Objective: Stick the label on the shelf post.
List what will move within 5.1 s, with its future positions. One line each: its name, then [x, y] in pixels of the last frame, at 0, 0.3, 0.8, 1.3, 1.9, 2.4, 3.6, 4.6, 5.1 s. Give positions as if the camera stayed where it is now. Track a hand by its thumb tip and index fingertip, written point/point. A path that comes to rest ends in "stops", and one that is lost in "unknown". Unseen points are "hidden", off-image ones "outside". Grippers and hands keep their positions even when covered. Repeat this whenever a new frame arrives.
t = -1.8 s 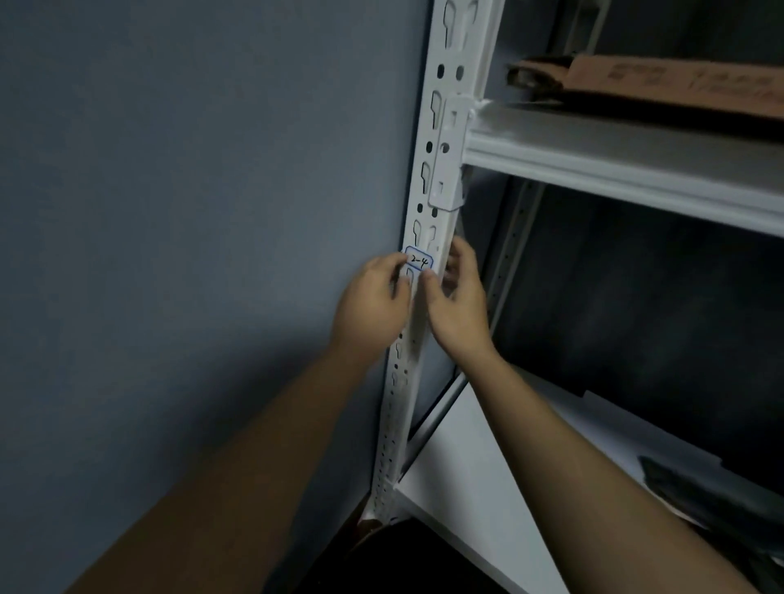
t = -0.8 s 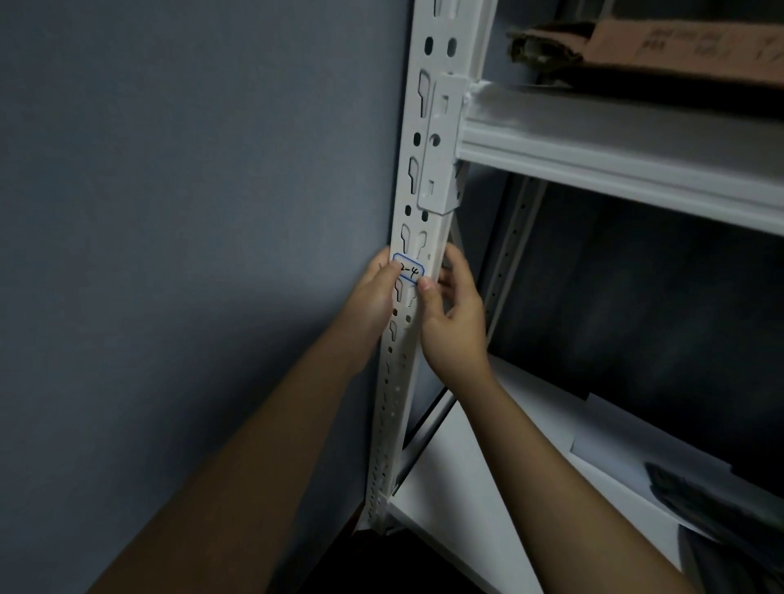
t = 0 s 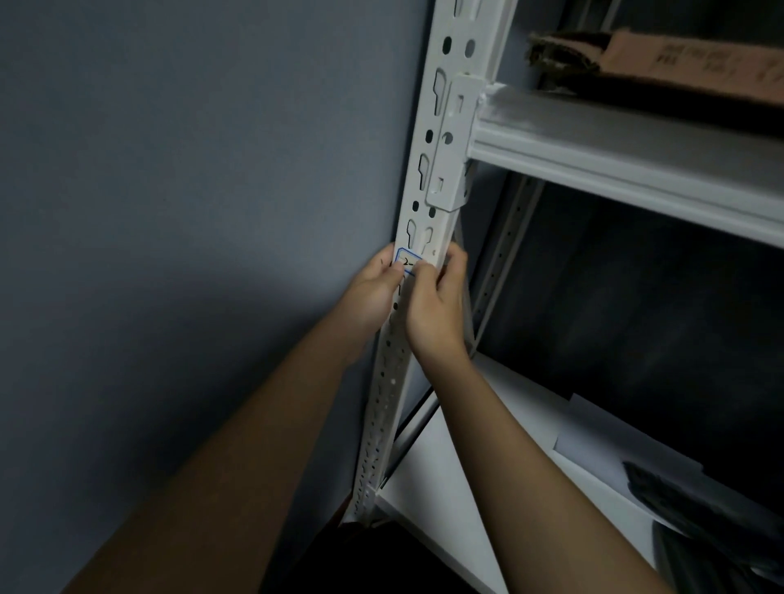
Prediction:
left hand: [400, 264]/[418, 244] [401, 265]/[421, 243] [402, 264]/[422, 243] [402, 262]/[423, 240] [383, 270]/[396, 248] [393, 265]/[398, 251] [384, 263]/[390, 251] [388, 265]/[390, 252] [391, 268]/[394, 270]
right hand: [417, 263]/[421, 237] [417, 269]/[423, 238] [421, 264]/[426, 239] [424, 261]/[425, 240] [419, 266]/[425, 245] [424, 266]/[435, 241] [423, 269]/[438, 244] stops

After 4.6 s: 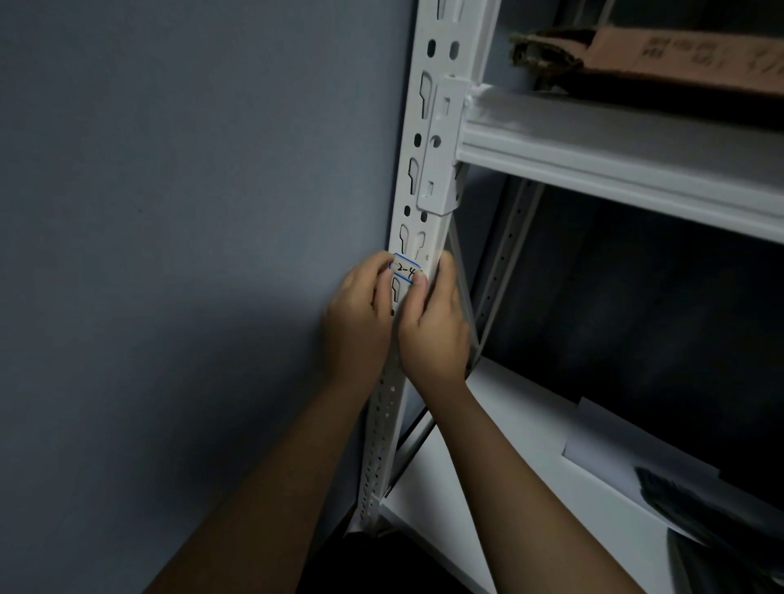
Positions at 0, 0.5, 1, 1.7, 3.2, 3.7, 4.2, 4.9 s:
left hand: [383, 270]/[386, 257] [387, 273]/[390, 274] [385, 272]/[389, 257] [381, 283]/[386, 253] [393, 279]/[397, 243] [395, 299]/[398, 246] [399, 298]/[397, 243] [403, 299]/[395, 242]
right hand: [415, 274]/[436, 245] [417, 274]/[433, 250] [418, 273]/[431, 252] [419, 272]/[432, 250] [412, 282]/[415, 246] [403, 291]/[412, 246] [415, 272]/[416, 248] [414, 271]/[414, 250]

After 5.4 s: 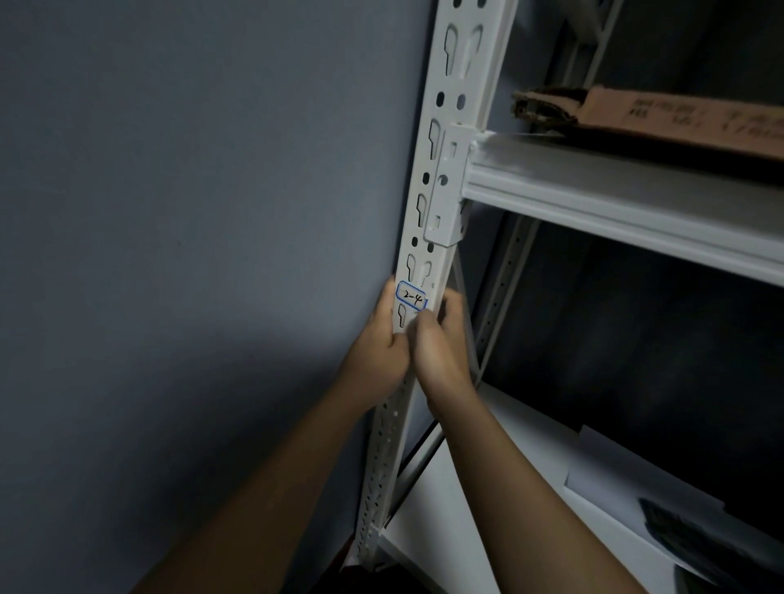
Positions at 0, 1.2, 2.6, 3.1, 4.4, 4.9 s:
left hand: [414, 326]/[405, 275] [404, 318]/[402, 280] [419, 297]/[414, 299] [416, 285]/[408, 296] [418, 325]/[427, 329] [431, 310]/[450, 326]
right hand: [414, 316]/[413, 285] [424, 326]/[427, 288] [431, 321]/[435, 282] [429, 319]/[435, 282] [429, 342]/[425, 321] [445, 317]/[439, 300]

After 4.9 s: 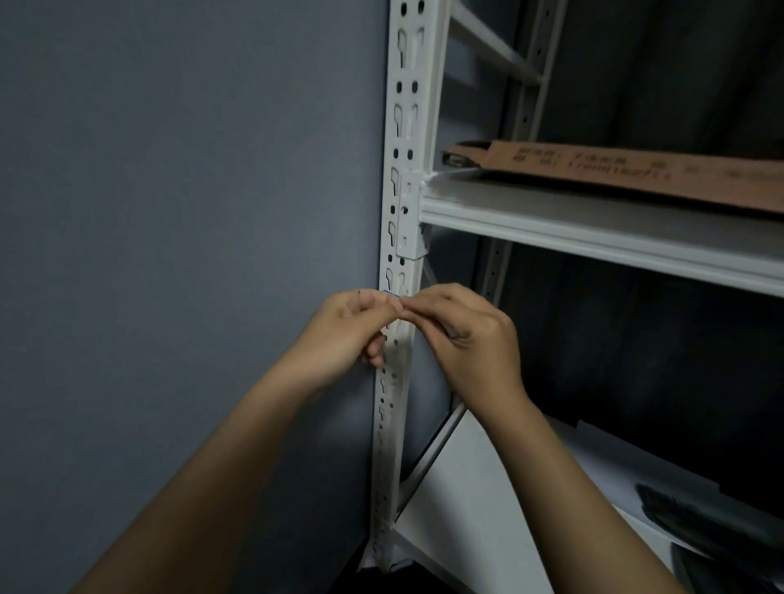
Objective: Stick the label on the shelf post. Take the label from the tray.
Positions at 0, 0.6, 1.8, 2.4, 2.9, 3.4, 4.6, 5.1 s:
left hand: [397, 304]/[411, 314] [472, 187]/[484, 194] outside [444, 164]/[436, 180] [386, 299]/[395, 293] [382, 288]/[402, 283] [382, 292]/[401, 285] [394, 313]/[391, 291]
right hand: [404, 307]/[401, 296] [488, 190]/[479, 190] outside [516, 218]/[519, 223] [405, 303]/[411, 283] [401, 303]/[399, 278] [397, 319]/[393, 293] [415, 296]/[405, 275]

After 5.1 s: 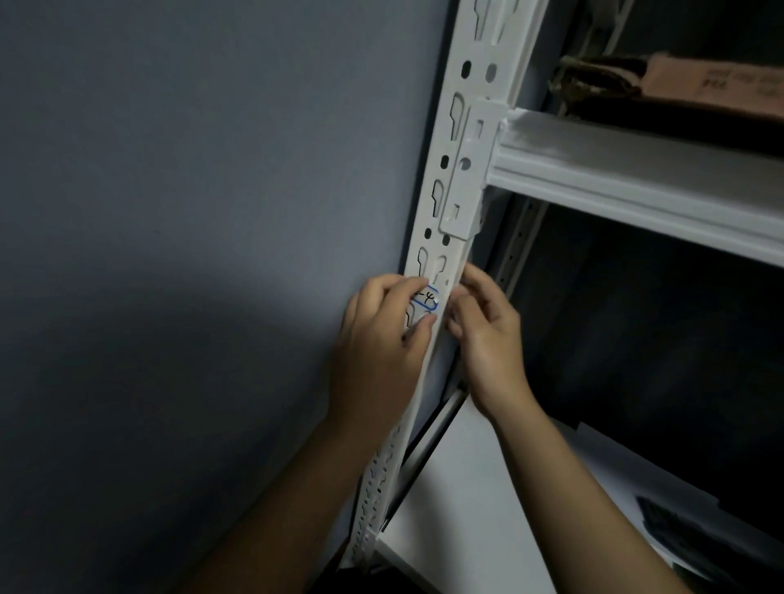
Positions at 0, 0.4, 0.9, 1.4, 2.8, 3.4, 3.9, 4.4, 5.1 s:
left hand: [426, 312]/[422, 279] [429, 307]/[428, 298] [427, 297]/[421, 299] [430, 295]/[422, 305] [749, 107]/outside unknown
right hand: [452, 288]/[444, 259] [448, 306]/[443, 267] [443, 308]/[443, 266] [441, 310]/[442, 269] outside unknown

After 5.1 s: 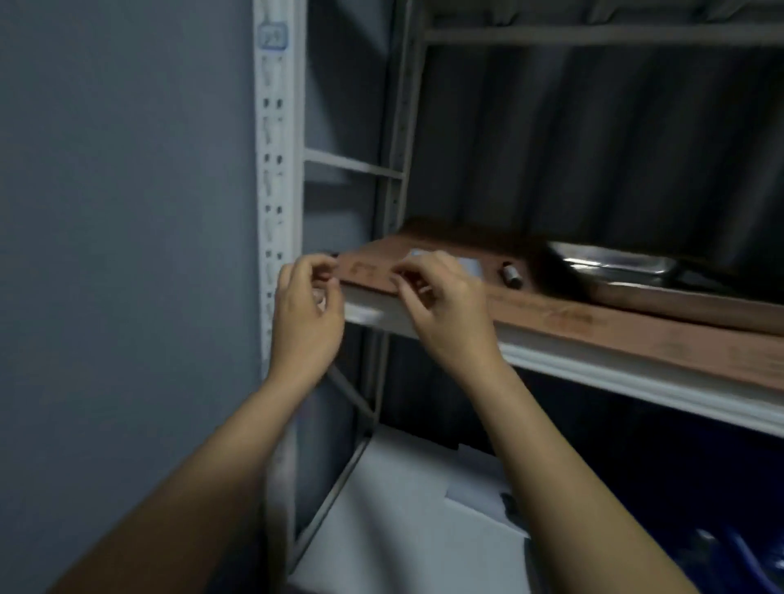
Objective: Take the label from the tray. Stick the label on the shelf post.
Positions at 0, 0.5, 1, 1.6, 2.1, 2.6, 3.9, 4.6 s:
left hand: [330, 279]/[336, 261] [251, 370]/[259, 365] [263, 357]/[283, 357] [267, 358]/[284, 357] [268, 368]/[287, 355] [268, 365]/[286, 362] [259, 367]/[262, 351] [260, 374]/[264, 370]
right hand: [402, 277]/[398, 267] [276, 370]/[284, 349] [285, 375]/[286, 350] [284, 374]/[285, 350] [284, 374]/[284, 350] [283, 373]/[284, 348] [284, 372]/[284, 350] [281, 371]/[293, 347]

